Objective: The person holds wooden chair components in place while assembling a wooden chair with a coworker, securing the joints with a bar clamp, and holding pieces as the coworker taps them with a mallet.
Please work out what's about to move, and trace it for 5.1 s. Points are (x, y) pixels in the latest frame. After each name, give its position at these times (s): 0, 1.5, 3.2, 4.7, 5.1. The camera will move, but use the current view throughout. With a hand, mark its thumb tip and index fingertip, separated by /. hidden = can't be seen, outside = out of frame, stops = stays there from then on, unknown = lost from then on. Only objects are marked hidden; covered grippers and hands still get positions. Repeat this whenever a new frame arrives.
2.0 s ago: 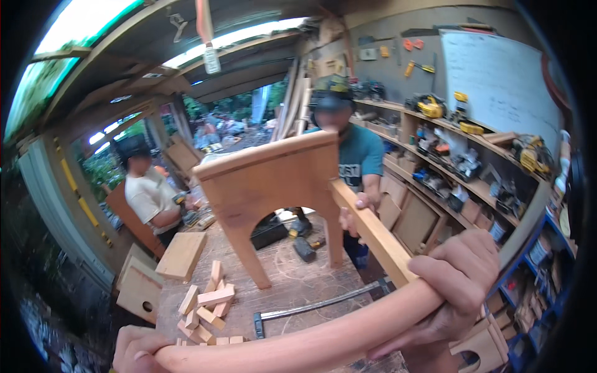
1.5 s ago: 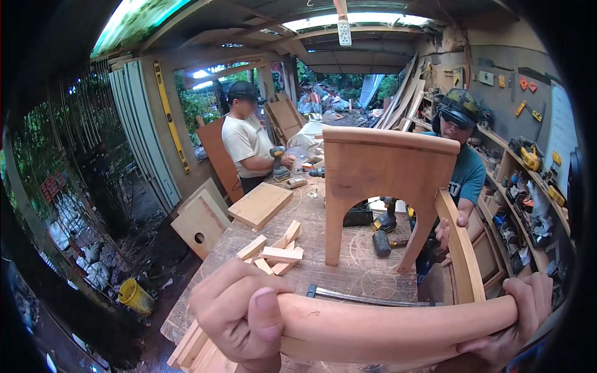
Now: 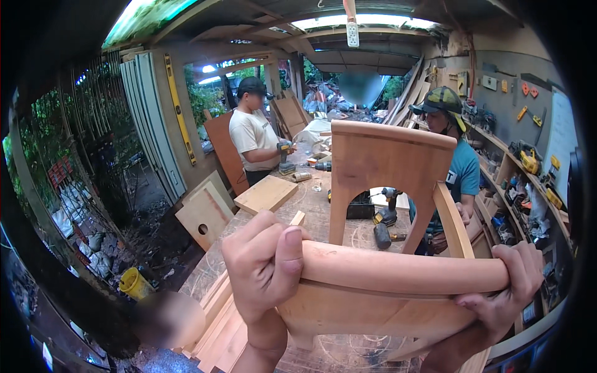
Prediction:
wooden chair side panel with rounded top: (382, 300) (380, 300) (388, 294) (422, 288) (427, 283)
left hand: (297, 227)/(303, 235) (272, 234)/(298, 237) (273, 227)/(300, 234) (273, 240)/(288, 245) (289, 257)/(293, 235)
right hand: (446, 304)/(502, 258) (447, 313)/(502, 255) (447, 310)/(502, 252) (431, 315)/(495, 265) (428, 305)/(495, 261)

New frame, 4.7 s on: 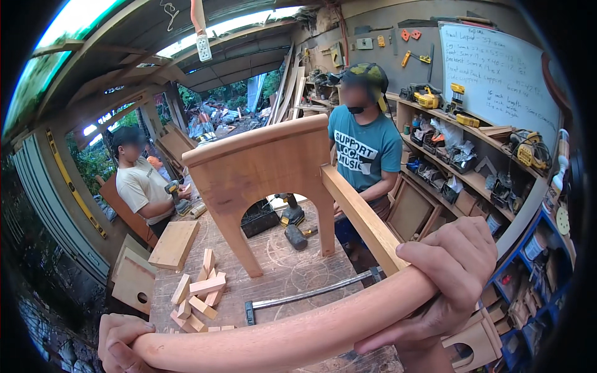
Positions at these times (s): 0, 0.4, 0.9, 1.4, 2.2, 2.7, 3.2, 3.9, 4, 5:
wooden chair side panel with rounded top: (303, 338) (303, 335) (302, 330) (301, 331) (300, 330) (302, 333) (297, 331) (298, 333) (299, 331) (251, 350)
left hand: (120, 343)/(154, 328) (131, 359)/(145, 324) outside/(114, 343) outside/(115, 344) (108, 339)/(146, 330) outside/(123, 336) outside/(121, 333) (188, 366)/(96, 333) outside/(106, 336) (122, 336)/(155, 316)
right hand: (341, 350)/(411, 257) (329, 344)/(408, 254) (329, 347)/(408, 256) (334, 348)/(408, 256) (336, 341)/(408, 255) (330, 343)/(408, 256) (331, 343)/(407, 251) (332, 348)/(413, 257) (333, 346)/(413, 255) (370, 337)/(424, 236)

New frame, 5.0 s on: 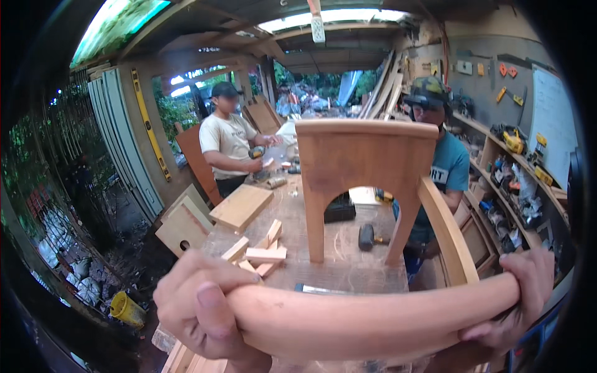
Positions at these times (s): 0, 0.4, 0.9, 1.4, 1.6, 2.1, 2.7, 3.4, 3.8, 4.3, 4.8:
wooden chair side panel with rounded top: (364, 331) (359, 351) (359, 344) (373, 342) (368, 337) (373, 343) (397, 346) (352, 346) (360, 345) (346, 344) (369, 348)
left hand: (211, 286)/(249, 269) (216, 277)/(244, 268) (233, 250)/(260, 255) (258, 243)/(269, 255) (267, 248)/(273, 261) (284, 300)/(287, 286) (259, 337)/(265, 332) (217, 286)/(231, 318) (222, 289)/(243, 315) (201, 284)/(216, 306) (190, 300)/(189, 309)
right hand: (449, 344)/(514, 262) (449, 330)/(514, 259) (480, 290)/(508, 256) (507, 250)/(509, 252) (510, 246)/(508, 251) (532, 257)/(520, 259) (545, 268)/(530, 263) (539, 260)/(526, 261) (540, 260)/(528, 256) (531, 261)/(519, 261) (521, 277)/(515, 270)

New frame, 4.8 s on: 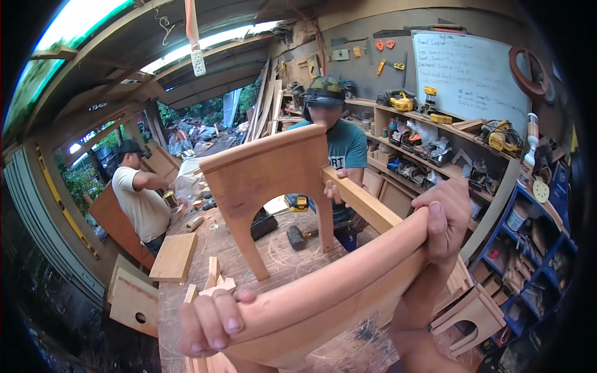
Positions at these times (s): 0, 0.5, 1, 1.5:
left hand: (194, 338)/(197, 345) outside/(192, 357) (237, 356)/(189, 349) (243, 352)/(191, 348)

